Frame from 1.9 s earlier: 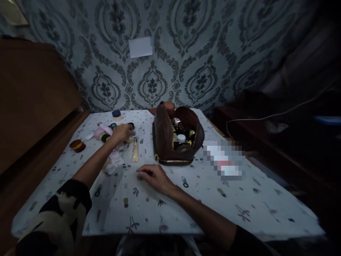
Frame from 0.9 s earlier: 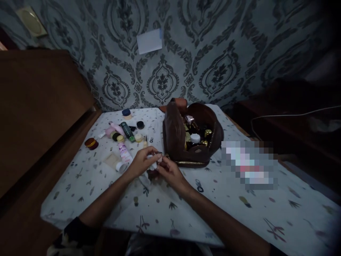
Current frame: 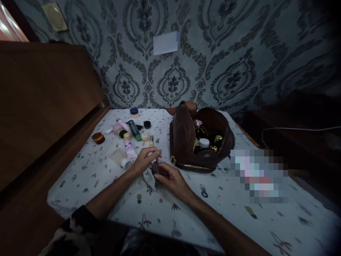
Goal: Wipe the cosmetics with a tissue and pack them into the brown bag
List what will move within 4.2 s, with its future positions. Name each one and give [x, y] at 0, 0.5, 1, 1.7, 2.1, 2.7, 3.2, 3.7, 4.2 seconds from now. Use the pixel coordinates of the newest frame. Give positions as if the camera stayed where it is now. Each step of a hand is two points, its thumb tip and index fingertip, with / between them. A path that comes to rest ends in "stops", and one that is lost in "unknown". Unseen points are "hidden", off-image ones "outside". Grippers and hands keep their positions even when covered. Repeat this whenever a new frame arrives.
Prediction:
white tissue: [149, 178] [157, 185] [158, 185] [153, 179] [157, 184] [162, 189] [195, 171] stops
reddish lip gloss tube: [156, 166] [166, 164] [171, 159] [170, 158] [169, 163] [202, 159] [229, 135] [217, 143] hidden
left hand: [160, 150]/[160, 158] [170, 164]/[169, 150] [168, 168]/[172, 155] [162, 155]/[164, 155] [166, 164]/[169, 156] [172, 166]/[177, 161] [188, 169]/[207, 157] [181, 172]/[206, 156] [185, 170]/[208, 153]
right hand: [153, 174]/[153, 170] [163, 165]/[162, 161] [170, 159]/[164, 159] [168, 160]/[167, 153] [161, 166]/[166, 168] [205, 158]/[203, 158] [230, 136]/[227, 130] [214, 145]/[216, 148] [203, 154]/[206, 158]

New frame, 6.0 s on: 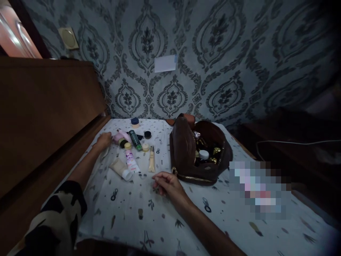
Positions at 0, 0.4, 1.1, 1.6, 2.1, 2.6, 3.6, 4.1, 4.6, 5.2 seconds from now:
white tissue: hidden [101, 155] [151, 178] [153, 164] [146, 180] [150, 190] [141, 184] [137, 177] [132, 179] [137, 179]
small white tube with black cap: hidden [115, 133] [163, 167] [152, 188] [150, 177] [155, 181] [147, 169] [145, 163] stops
right hand: [153, 175]/[153, 179] [153, 177]/[152, 180] [158, 174]/[156, 174] [148, 187]/[152, 191] [148, 182]/[151, 189] [152, 177]/[159, 191] [149, 184]/[148, 170] [148, 186]/[146, 172] [147, 186]/[145, 178] [148, 183]/[146, 172]

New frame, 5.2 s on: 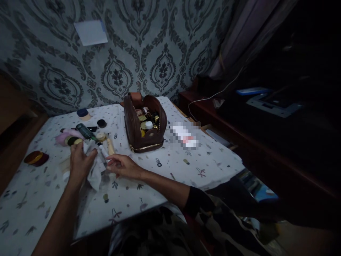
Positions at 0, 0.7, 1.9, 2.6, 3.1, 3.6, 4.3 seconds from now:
white tissue: [96, 171] [100, 175] [105, 179] [109, 182] [101, 185] [96, 179] [104, 162]
pink and white printed tube: hidden [109, 171] [112, 155] [114, 154] [112, 156] [105, 160] [109, 156]
left hand: [94, 149]/[91, 146] [96, 142]/[104, 150] [109, 148]/[114, 160] [113, 154]/[120, 150] [116, 161]/[119, 158] [95, 143]/[101, 159] [94, 145]/[102, 142]
right hand: [105, 169]/[103, 160] [102, 173]/[109, 168] [115, 151]/[119, 146] [113, 154]/[119, 150] [116, 151]/[115, 144] [113, 156]/[113, 149] [109, 163]/[117, 155]

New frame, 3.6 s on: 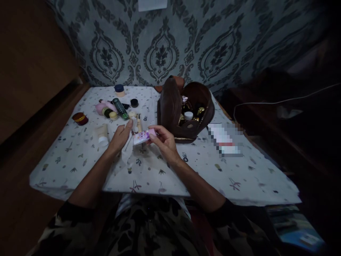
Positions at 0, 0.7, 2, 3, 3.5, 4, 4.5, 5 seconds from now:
white tissue: [127, 151] [136, 139] [141, 149] [139, 145] [142, 134] [133, 132] [165, 141] [181, 145]
pink and white printed tube: [144, 137] [143, 135] [142, 125] [149, 126] [153, 127] [140, 133] [217, 115] [212, 107]
left hand: [134, 119]/[134, 135] [133, 120]/[137, 120] [138, 125]/[145, 133] [137, 122]/[138, 121] [146, 132]/[149, 123] [143, 128]/[142, 126] [177, 138]/[178, 125] [170, 149]/[190, 128]
right hand: [149, 135]/[149, 129] [141, 141]/[148, 136] [143, 139]/[142, 134] [150, 134]/[147, 130] [147, 136]/[152, 132] [143, 145]/[143, 136] [238, 113]/[244, 104] [223, 102]/[228, 82]

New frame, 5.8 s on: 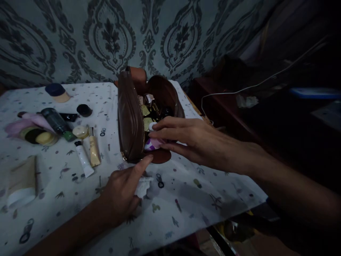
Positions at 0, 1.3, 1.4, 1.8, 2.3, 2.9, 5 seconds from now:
white tissue: [143, 186] hidden hidden [70, 169] hidden hidden [56, 192]
pink and white printed tube: [153, 144] [155, 137] stops
dark green bottle: [58, 124] [58, 124] [58, 124] [58, 124] [50, 122] [58, 124] [51, 156]
right hand: [157, 147]/[151, 148] [111, 207]/[106, 205] [100, 204]/[98, 200] [89, 181]/[81, 178] [96, 177]/[87, 178] [96, 178]/[88, 178] [79, 211]/[80, 196]

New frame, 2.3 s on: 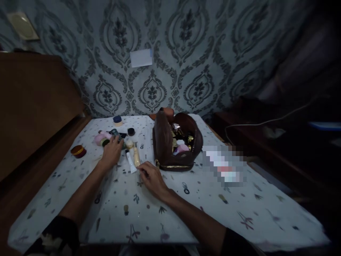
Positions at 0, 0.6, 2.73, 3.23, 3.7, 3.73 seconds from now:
dark green bottle: [116, 135] [120, 137] [127, 148] [123, 160] stops
left hand: [118, 146]/[123, 141] [120, 145]/[126, 141] [132, 144]/[126, 147] [130, 147]/[123, 151] [127, 148]/[124, 153] [126, 148]/[124, 153]
right hand: [141, 171]/[136, 171] [140, 173]/[136, 171] [132, 189]/[131, 180] [135, 184]/[132, 182] stops

